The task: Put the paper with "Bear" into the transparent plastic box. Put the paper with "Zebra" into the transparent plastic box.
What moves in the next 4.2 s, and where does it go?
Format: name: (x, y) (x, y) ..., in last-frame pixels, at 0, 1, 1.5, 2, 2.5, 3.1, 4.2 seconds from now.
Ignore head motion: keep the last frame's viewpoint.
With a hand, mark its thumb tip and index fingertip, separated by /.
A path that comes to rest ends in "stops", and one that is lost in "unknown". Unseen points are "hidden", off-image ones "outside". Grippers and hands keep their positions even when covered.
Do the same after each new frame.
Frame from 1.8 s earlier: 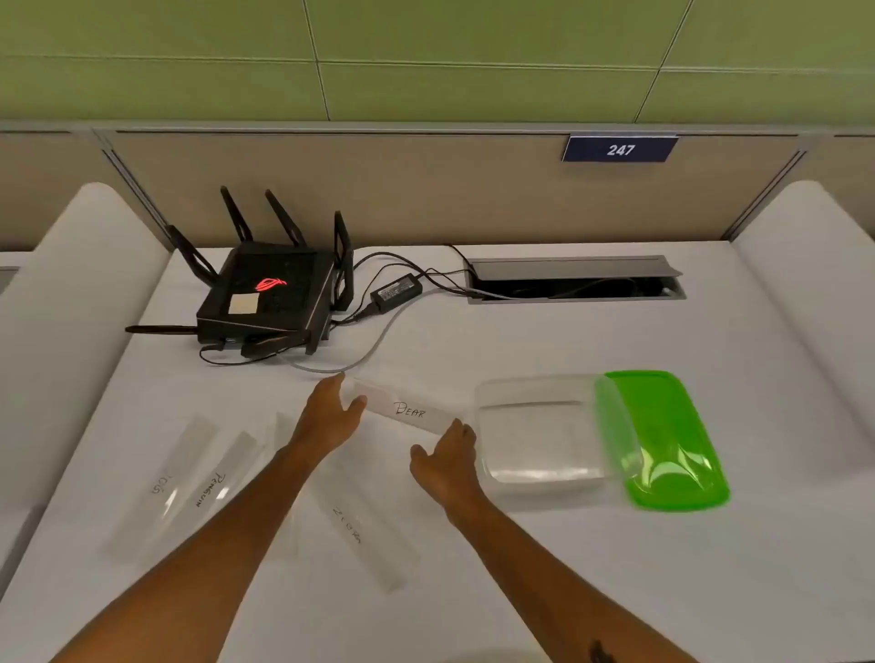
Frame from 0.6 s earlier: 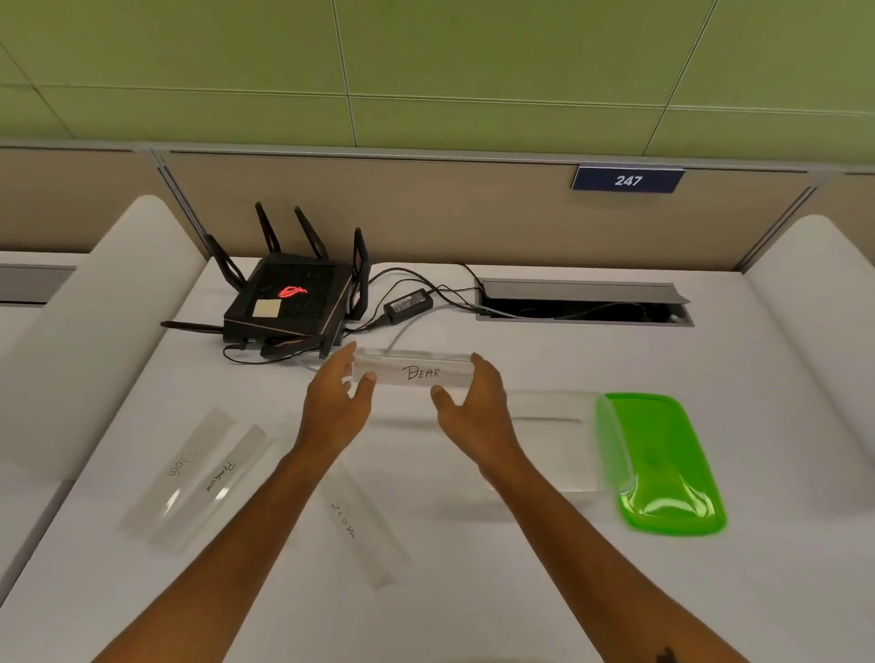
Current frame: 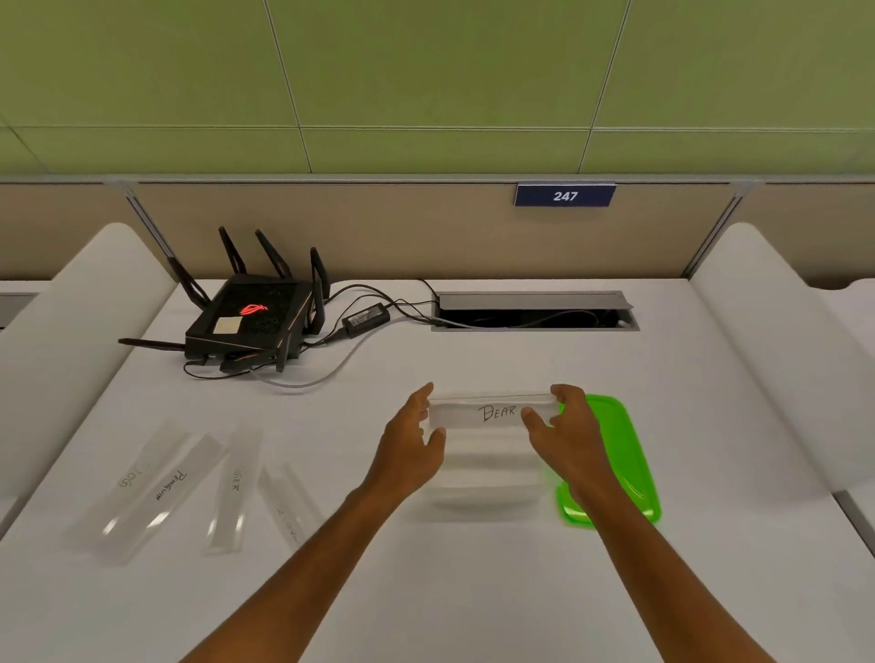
paper label reading "Bear": (494, 411) (488, 438) (486, 442) (489, 442) (467, 445) stops
paper label reading "Zebra": (291, 511) (291, 511) (291, 511) (291, 511) (291, 511) (290, 522) (354, 403)
left hand: (440, 429)/(430, 384) (459, 446)/(451, 428) (466, 431)/(442, 418) (467, 426)/(450, 410) (308, 447)/(311, 438) (263, 472)/(264, 459) (306, 406)/(300, 378)
right hand: (522, 410)/(550, 391) (508, 427)/(523, 422) (512, 425)/(512, 421) (519, 421)/(519, 412) (386, 506)/(379, 504) (313, 567)/(323, 566) (392, 417)/(410, 395)

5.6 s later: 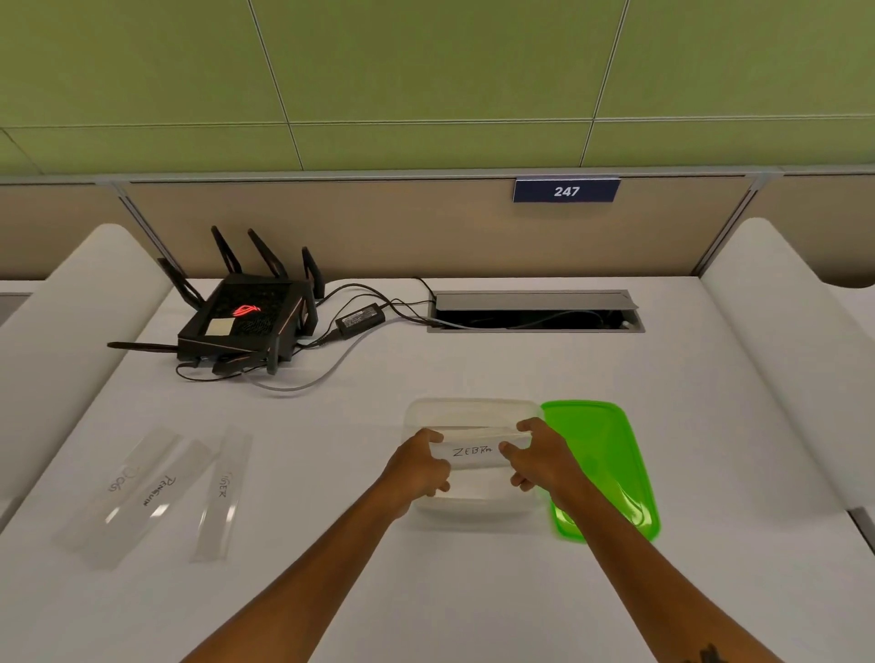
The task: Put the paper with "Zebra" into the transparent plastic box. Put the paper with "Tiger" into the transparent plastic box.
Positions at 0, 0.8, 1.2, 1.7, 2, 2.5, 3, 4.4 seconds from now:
paper label reading "Tiger": (223, 492) (223, 492) (223, 492) (223, 492) (202, 487) (203, 465) (283, 437) (471, 469)
left hand: (441, 468)/(442, 437) (381, 436)/(388, 419) (242, 436)/(251, 427) (215, 445)/(211, 428) (230, 444)/(226, 423) (219, 433)/(204, 389) (261, 422)/(240, 381) (421, 476)/(412, 460)
right hand: (503, 446)/(516, 429) (463, 426)/(460, 415) (292, 533)/(291, 527) (199, 576)/(206, 582) (196, 561)/(203, 563) (245, 532)/(252, 521) (367, 464)/(371, 450) (519, 454)/(534, 450)

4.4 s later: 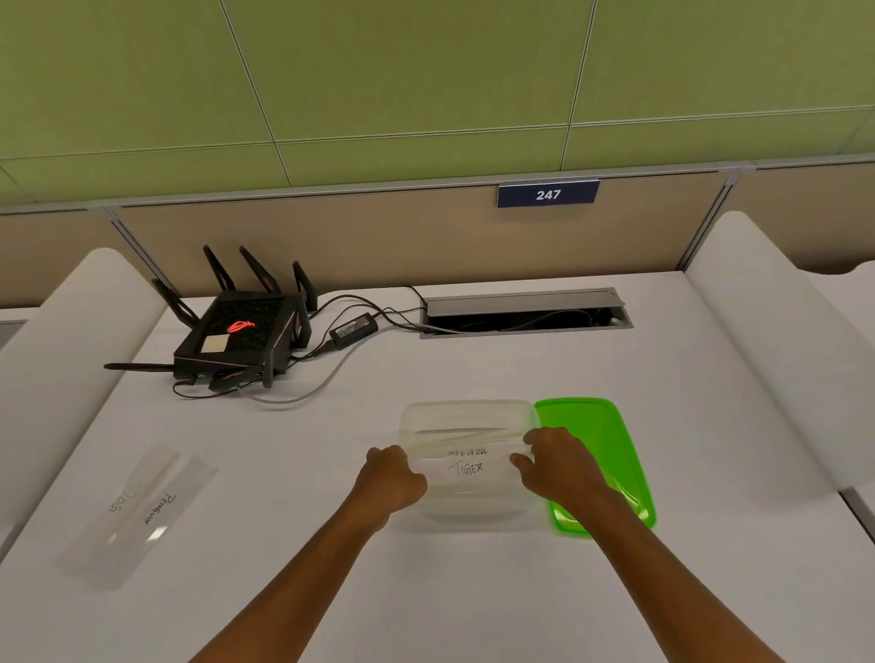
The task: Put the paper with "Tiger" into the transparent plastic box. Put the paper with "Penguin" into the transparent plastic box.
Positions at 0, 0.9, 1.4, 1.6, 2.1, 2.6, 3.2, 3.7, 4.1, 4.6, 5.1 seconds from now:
paper label reading "Tiger": (466, 469) (470, 486) stops
paper label reading "Penguin": (155, 518) (155, 518) (155, 518) (155, 518) (155, 518) (155, 518) (155, 518) (155, 518) (157, 509) (176, 451) (274, 433)
left hand: (417, 478)/(408, 464) (422, 486)/(428, 487) (438, 451)/(439, 456) (435, 443)/(434, 450) (446, 492)/(436, 476) (439, 506)/(437, 489) (268, 502)/(274, 491) (136, 534)/(129, 505) (138, 521)/(145, 506) (171, 471)/(160, 458) (279, 443)/(256, 426)
right hand: (512, 452)/(528, 447) (505, 470)/(522, 459) (524, 468)/(529, 458) (516, 462)/(533, 457) (473, 477)/(481, 484) (455, 482)/(470, 501) (320, 467)/(322, 473) (206, 532)/(217, 522) (198, 541)/(208, 532) (230, 512)/(236, 507) (339, 452)/(341, 442)

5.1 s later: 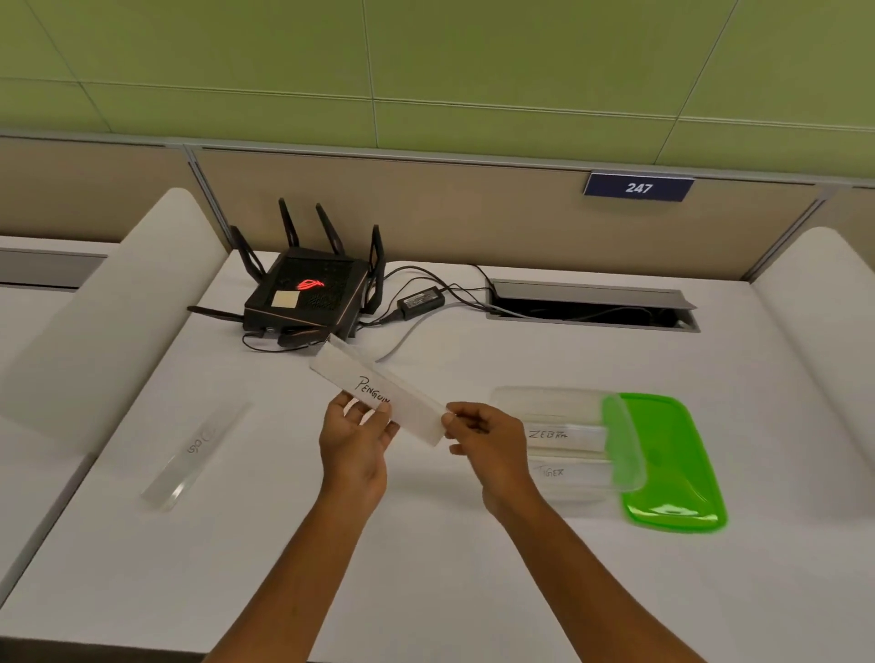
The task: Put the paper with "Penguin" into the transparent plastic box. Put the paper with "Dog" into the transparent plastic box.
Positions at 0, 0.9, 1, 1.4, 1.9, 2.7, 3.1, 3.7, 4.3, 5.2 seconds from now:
paper label reading "Penguin": (379, 394) (559, 438) (561, 443) (559, 459) (555, 469) (546, 470) stops
paper label reading "Dog": (197, 451) (197, 451) (197, 451) (197, 451) (197, 451) (197, 451) (197, 451) (206, 435) (243, 403) (476, 416)
left hand: (387, 404)/(362, 385) (512, 453)/(502, 415) (514, 458)/(501, 421) (525, 474)/(515, 446) (519, 477)/(518, 478) (437, 431)/(438, 433) (298, 445)/(293, 434) (196, 448)/(194, 430) (235, 417)/(231, 406) (438, 405)/(427, 386)
right hand: (447, 419)/(448, 410) (635, 431)/(632, 421) (635, 433)/(632, 425) (618, 436)/(628, 456) (600, 451)/(614, 452) (541, 413)/(535, 418) (411, 443)/(409, 439) (351, 475)/(350, 474) (357, 472)/(357, 468) (547, 437)/(550, 421)

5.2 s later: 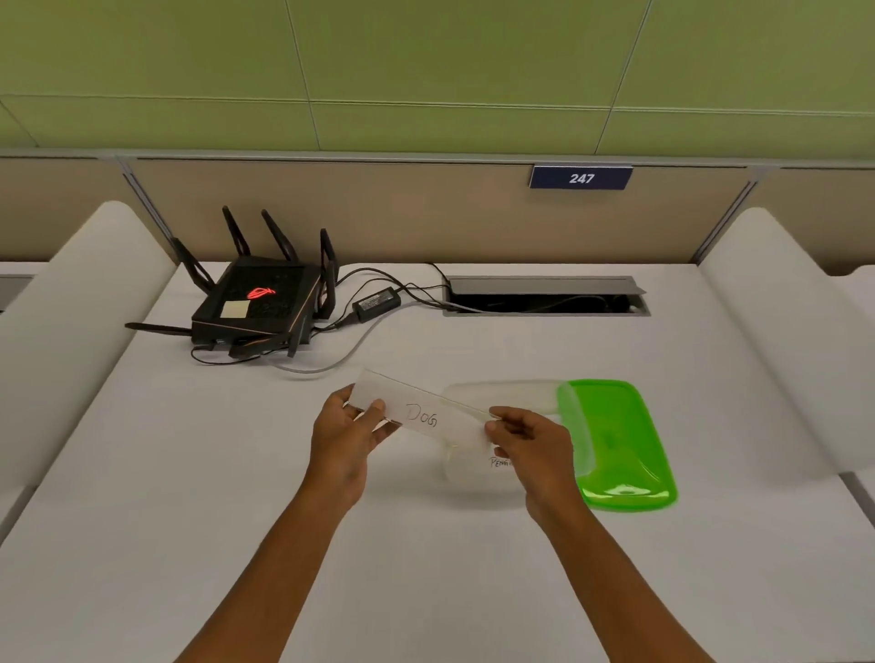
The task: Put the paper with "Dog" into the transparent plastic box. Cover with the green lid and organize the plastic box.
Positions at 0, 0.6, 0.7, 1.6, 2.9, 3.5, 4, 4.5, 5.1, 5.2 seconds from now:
paper label reading "Dog": (422, 414) (521, 428) (521, 434) (523, 458) (529, 461) (529, 461) (529, 461) hidden hidden hidden
green plastic lid: (617, 443) (617, 443) (617, 443) (617, 443) (617, 443) (641, 421) (653, 351) (540, 401) (511, 425) (510, 427)
left hand: (383, 406)/(372, 387) (456, 424)/(457, 411) (461, 432)/(456, 422) (475, 473)/(480, 464) (506, 507)/(507, 462) (508, 509)/(504, 459) (524, 436)/(507, 382) (468, 414)/(461, 375) (459, 438)/(441, 409) (456, 440)/(441, 413)
right hand: (492, 429)/(495, 413) (579, 417)/(576, 405) (579, 422)/(575, 410) (562, 444)/(570, 437) (608, 525)/(609, 501) (681, 482)/(671, 469) (761, 390)/(758, 375) (639, 384)/(635, 377) (583, 410)/(583, 396) (583, 409)/(583, 395)

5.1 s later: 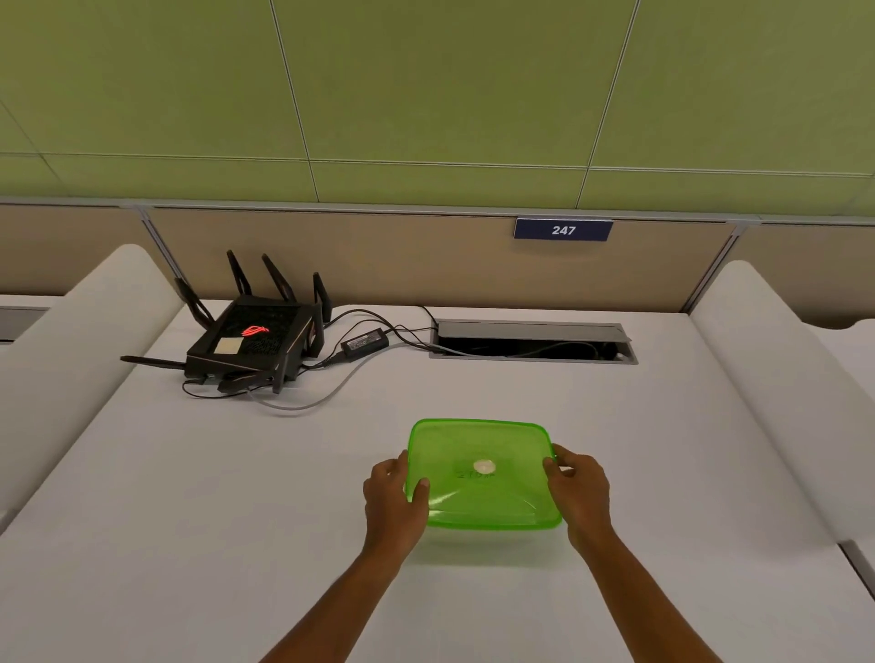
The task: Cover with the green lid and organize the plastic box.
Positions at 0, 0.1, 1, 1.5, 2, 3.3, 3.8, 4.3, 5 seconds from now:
transparent plastic box: (483, 503) (483, 503) (484, 490) (487, 494) (487, 497) (488, 493) (491, 493) (492, 494) (491, 478)
left hand: (422, 482)/(408, 451) (420, 484)/(408, 456) (416, 490)/(414, 474) (419, 498)/(415, 480) (417, 503)/(417, 481) (431, 509)/(421, 519) (431, 507)/(421, 507) (428, 512)/(418, 511) (425, 417)/(425, 442)
right hand: (551, 459)/(553, 445) (551, 458)/(553, 444) (548, 488)/(552, 484) (556, 502)/(558, 503) (554, 503)/(559, 512) (551, 505)/(562, 529) (551, 502)/(566, 529) (550, 507)/(560, 523) (547, 426)/(543, 449)

